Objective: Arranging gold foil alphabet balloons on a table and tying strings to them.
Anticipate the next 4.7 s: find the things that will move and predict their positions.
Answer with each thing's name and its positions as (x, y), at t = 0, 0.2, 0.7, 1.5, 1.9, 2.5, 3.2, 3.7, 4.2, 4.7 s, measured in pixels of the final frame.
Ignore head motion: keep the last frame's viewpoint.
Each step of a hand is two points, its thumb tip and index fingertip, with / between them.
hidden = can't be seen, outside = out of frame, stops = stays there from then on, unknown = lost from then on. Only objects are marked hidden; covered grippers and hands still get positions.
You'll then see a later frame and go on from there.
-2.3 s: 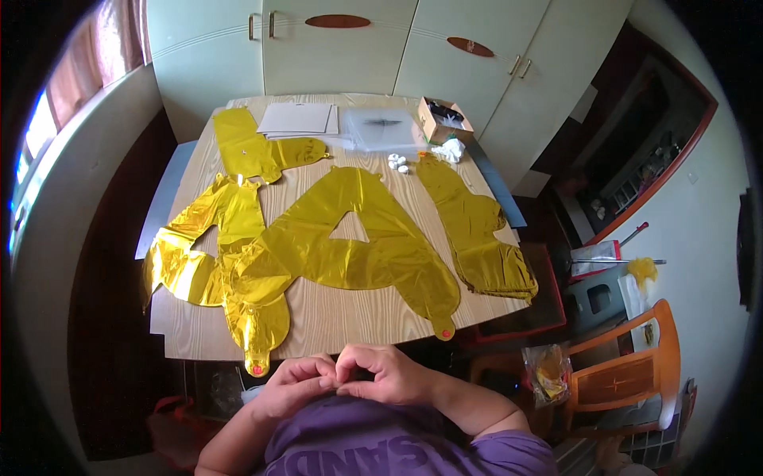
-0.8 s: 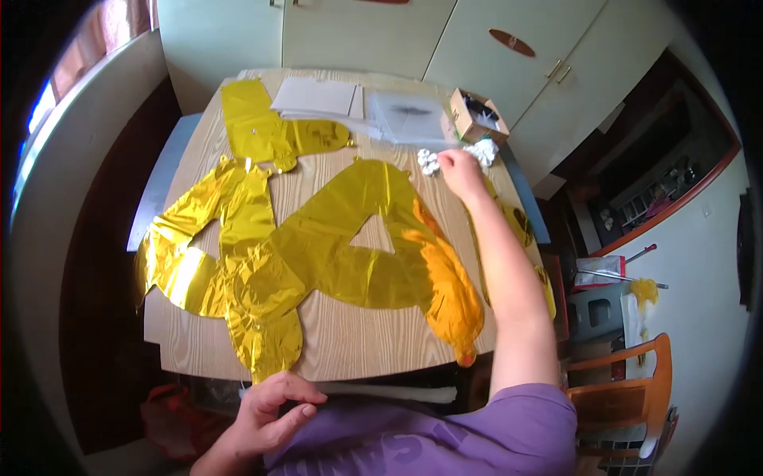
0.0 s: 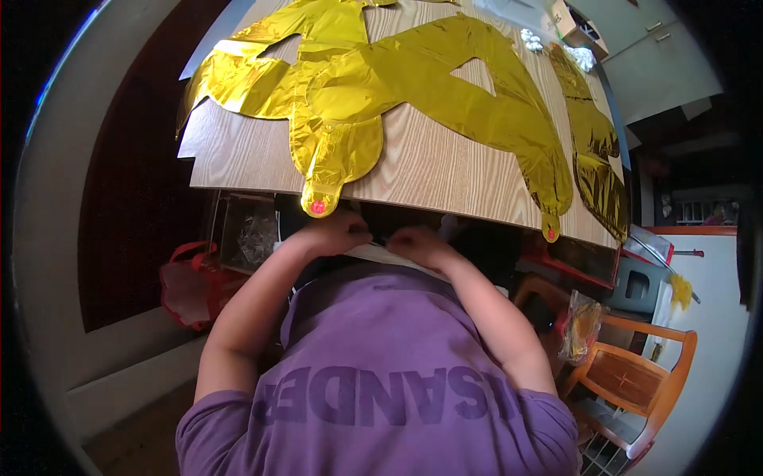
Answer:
white ribbon string: hidden hidden (376, 240) (363, 261) (352, 279) (367, 278) (345, 258) (362, 294) (386, 283) (371, 267)
left hand: (368, 239)/(365, 233) (366, 242)/(364, 236) (367, 236)/(366, 234) (371, 296)/(378, 292) (343, 298)/(339, 298) (353, 289)/(364, 291) (344, 260)/(346, 260) (359, 306)/(358, 303) (384, 293)/(381, 291) (368, 277)/(371, 274)
right hand: (390, 249)/(391, 245) (383, 249)/(383, 245) (386, 239)/(386, 237) (380, 293)/(343, 247) (365, 283)/(365, 282) (379, 310)/(387, 304) (367, 325)/(370, 318) (635, 265)/(626, 260) (626, 306)/(627, 312) (386, 270)/(372, 237)

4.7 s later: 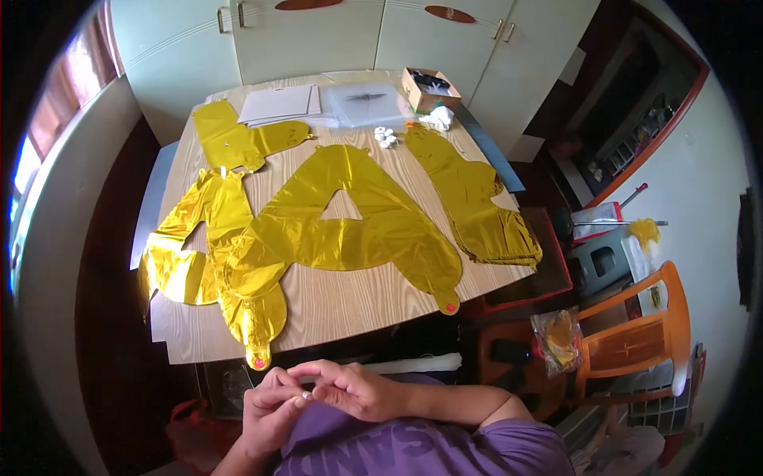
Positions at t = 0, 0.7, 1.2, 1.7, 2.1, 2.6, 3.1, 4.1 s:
white ribbon string: (305, 394) (310, 383) (305, 364) (325, 380) (304, 353) (331, 376) (328, 373) (323, 371)
left hand: (307, 401)/(309, 398) (313, 391)/(315, 382) (300, 368)/(302, 363) (326, 393)/(327, 384) (306, 365)/(306, 355) (326, 390)/(329, 381) (323, 379)/(326, 374) (321, 379)/(324, 372)
right hand: (312, 394)/(298, 374) (325, 386)/(327, 382) (337, 423)/(337, 419) (335, 385)/(335, 378) (339, 414)/(337, 410) (331, 356)/(334, 358) (332, 383)/(333, 382) (330, 396)/(338, 394)

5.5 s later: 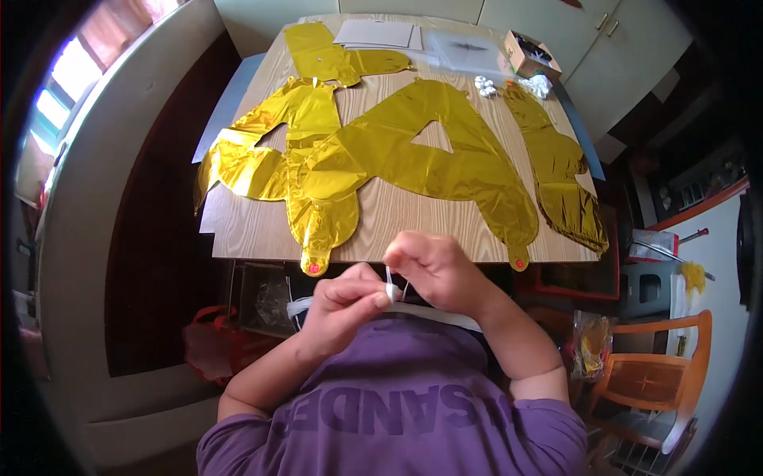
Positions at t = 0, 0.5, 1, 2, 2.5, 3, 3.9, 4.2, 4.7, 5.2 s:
white ribbon string: (391, 290) (375, 264) (366, 264) (394, 286) (402, 297) (408, 301) (495, 98) hidden hidden hidden
left hand: (382, 296)/(393, 289) (372, 269)/(383, 264) (356, 262)/(374, 265) (390, 294)/(395, 292) (400, 300)/(406, 299) (384, 287)/(408, 288) (369, 289)/(384, 282) (358, 332)/(361, 326) (365, 296)/(361, 293) (362, 294)/(359, 291)
right hand: (386, 269)/(396, 276) (378, 288)/(385, 287) (405, 278)/(398, 256) (400, 275)/(404, 274) (408, 302)/(399, 287) (419, 293)/(421, 283) (512, 96)/(514, 96) (462, 335)/(464, 333) (389, 298)/(392, 301) (388, 290)/(388, 291)

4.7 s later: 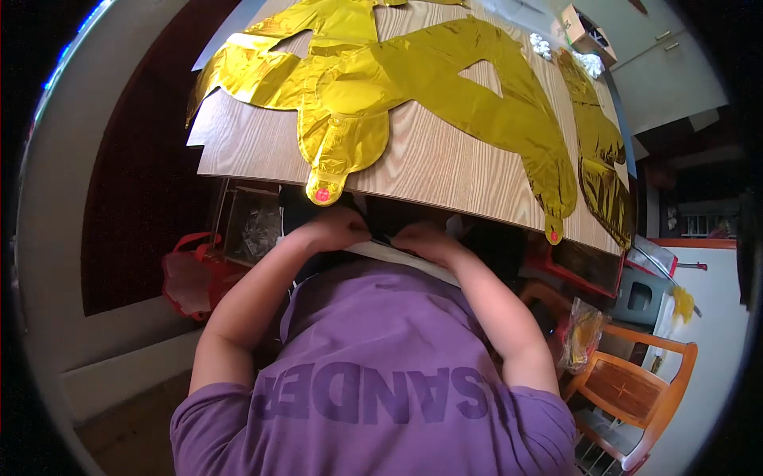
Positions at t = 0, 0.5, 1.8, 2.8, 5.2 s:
white ribbon string: hidden (380, 234) (415, 279) (423, 290) (423, 281)
left hand: (367, 237)/(363, 233) (364, 234)/(361, 231) (385, 284)/(403, 285) (398, 309)/(427, 307) (407, 293)/(421, 285)
right hand: (393, 243)/(396, 247) (394, 234)/(393, 235) (437, 266)/(448, 263) (429, 248)/(432, 247) (473, 307)/(460, 207)

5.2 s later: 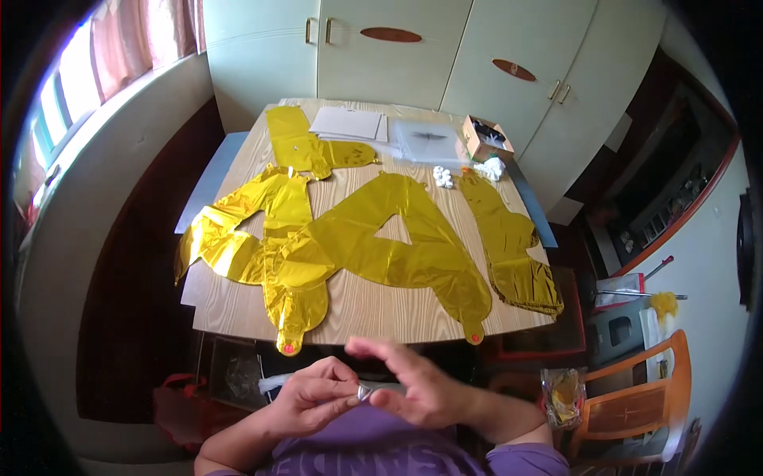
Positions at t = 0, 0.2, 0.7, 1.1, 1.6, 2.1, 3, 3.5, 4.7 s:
white ribbon string: (362, 393) (346, 383) (337, 382) (343, 401) (332, 367) (362, 396) (312, 352) hidden (359, 366)
left hand: (354, 402)/(362, 395) (342, 394)/(349, 387) (331, 388)/(348, 388) (340, 404)/(354, 410) (333, 376)/(340, 360) (358, 405)/(366, 397) (314, 360)/(320, 353) (329, 385)/(336, 382) (354, 377)/(363, 369)
right hand: (381, 396)/(366, 344) (359, 385)/(341, 363) (355, 382)/(356, 377) (358, 379)/(355, 372) (351, 399)/(352, 393) (363, 382)/(371, 379) (334, 405)/(337, 399) (343, 392)/(343, 389) (357, 334)/(363, 340)

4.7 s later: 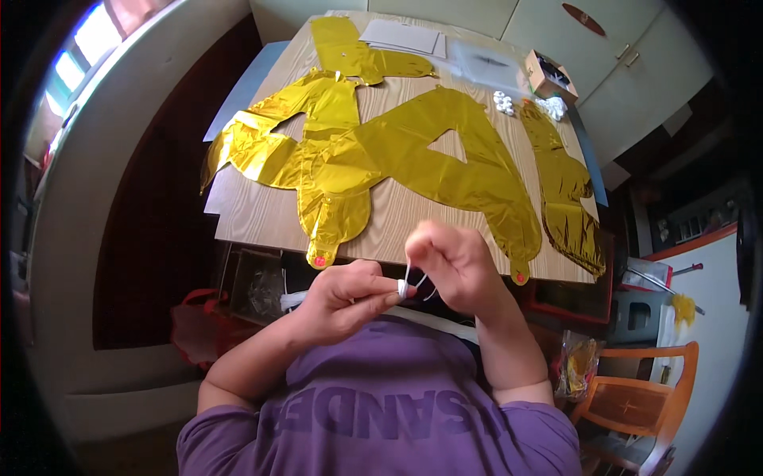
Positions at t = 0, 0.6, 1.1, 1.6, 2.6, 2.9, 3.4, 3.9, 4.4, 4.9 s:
white ribbon string: (403, 288) (396, 272) (408, 276) (389, 231) (406, 274) (397, 255) (411, 250) (417, 275) (415, 297) (410, 318)
left hand: (393, 300)/(406, 293) (385, 282)/(397, 275) (399, 284)/(415, 274) (381, 238)/(400, 233) (395, 276)/(414, 274) (386, 258)/(412, 255) (402, 259)/(416, 250) (413, 287)/(419, 281) (409, 300)/(411, 304) (395, 318)/(406, 318)
right hand: (408, 249)/(412, 258) (400, 277)/(404, 283) (408, 257)/(414, 269) (396, 262)/(404, 267) (423, 271)/(409, 240) (405, 275)/(399, 252) (416, 269)/(424, 268) (426, 277)/(432, 257) (424, 305)/(428, 292) (424, 330)/(426, 313)

